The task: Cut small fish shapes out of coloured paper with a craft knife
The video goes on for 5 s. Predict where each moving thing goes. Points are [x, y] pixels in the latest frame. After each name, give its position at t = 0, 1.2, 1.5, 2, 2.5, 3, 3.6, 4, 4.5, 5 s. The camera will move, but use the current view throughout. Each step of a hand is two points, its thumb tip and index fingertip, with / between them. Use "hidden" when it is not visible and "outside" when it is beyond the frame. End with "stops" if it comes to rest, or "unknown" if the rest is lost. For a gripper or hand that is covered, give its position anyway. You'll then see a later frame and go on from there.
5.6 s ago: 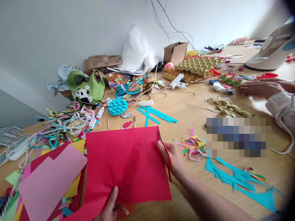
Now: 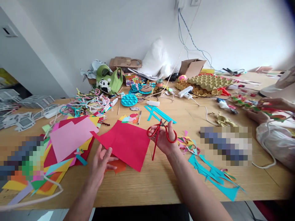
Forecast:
red-handled scissors: [162, 130] [174, 130] [155, 146] [152, 150] [152, 150] [148, 152] [147, 152] [150, 153] [152, 152] [164, 136]
thin red paper strip: [155, 145] [138, 131] [133, 133] [139, 135] [141, 135] [140, 135] [139, 137] [134, 148] [134, 145] [133, 149]
left hand: [114, 148]/[108, 141] [137, 138]/[139, 140] [132, 136]/[136, 138] [136, 142]/[140, 144] [137, 143]/[141, 144] [137, 142]/[140, 141] [136, 141]/[138, 143] [137, 146]/[136, 150] [136, 145]/[140, 147] [138, 138]/[140, 141]
right hand: [171, 119]/[153, 128] [177, 121]/[163, 122] [144, 141]/[149, 152] [141, 147]/[149, 157] [141, 149]/[149, 157] [136, 153]/[152, 153] [136, 153]/[152, 152] [138, 155]/[151, 157] [142, 151]/[149, 162] [159, 128]/[155, 140]

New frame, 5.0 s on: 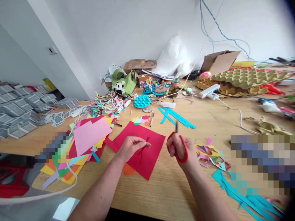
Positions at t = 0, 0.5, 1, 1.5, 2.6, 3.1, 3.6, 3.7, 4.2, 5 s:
large red paper sheet: [141, 149] [141, 149] [141, 149] [136, 147] [112, 150] [75, 162] [116, 155] [120, 149] [125, 124] [135, 130]
red-handled scissors: [178, 142] [204, 138] [201, 136] [169, 140] [159, 121] [142, 113] [177, 104] [177, 107] [181, 135] [174, 137]
thin red paper strip: [142, 153] [167, 137] [175, 139] stops
thin red paper strip: [147, 140] [166, 134] [174, 136] stops
left hand: [148, 142]/[150, 145] [174, 128]/[172, 127] [171, 131]/[170, 126] [130, 152]/[132, 147] [122, 164]/[128, 181] [125, 163]/[141, 175] [118, 141]/[129, 142] [119, 138]/[123, 135] [117, 128]/[114, 122] [127, 134]/[125, 130]
right hand: [172, 133]/[168, 146] [214, 125]/[195, 135] [207, 124]/[192, 134] [165, 137]/[166, 136] [149, 124]/[152, 121] [128, 115]/[130, 112] [159, 112]/[158, 108] [162, 117]/[161, 112] [178, 136]/[176, 135] [164, 132]/[165, 135]

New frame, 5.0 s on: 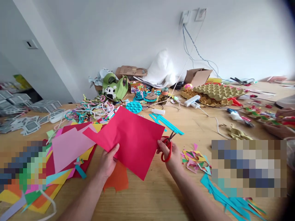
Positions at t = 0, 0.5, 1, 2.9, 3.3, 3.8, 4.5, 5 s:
large red paper sheet: [131, 140] [134, 140] [121, 132] [141, 143] [137, 140] [120, 129] [126, 124] [127, 124]
red-handled scissors: [167, 145] [173, 146] [158, 153] [183, 147] [179, 144] [168, 145] [146, 169] [148, 169]
left hand: [120, 144]/[117, 138] [129, 154]/[126, 156] [125, 147]/[123, 145] [103, 136]/[117, 140] [117, 144]/[117, 139] [107, 137]/[107, 132] [113, 132]/[113, 129] [113, 133]/[112, 129]
right hand: [158, 140]/[159, 143] [164, 140]/[165, 142] [147, 150]/[151, 151] [169, 147]/[172, 147] [169, 140]/[168, 143] [164, 140]/[159, 140] [133, 174]/[145, 176] [135, 174]/[148, 178]

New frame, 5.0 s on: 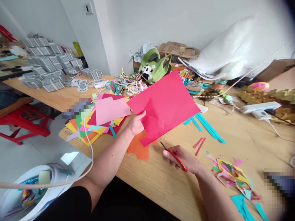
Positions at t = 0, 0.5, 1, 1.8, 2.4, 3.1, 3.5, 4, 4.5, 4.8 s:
large red paper sheet: [164, 107] [167, 111] [168, 110] [171, 112] [173, 114] [162, 110] [166, 114] stops
red-handled scissors: [174, 157] [174, 159] [177, 158] [177, 153] [192, 143] [184, 156] stops
right hand: [160, 155]/[170, 164] [160, 155]/[171, 165] [162, 153]/[172, 164] [165, 147]/[170, 158] [180, 136]/[182, 143] [172, 152]/[177, 163] stops

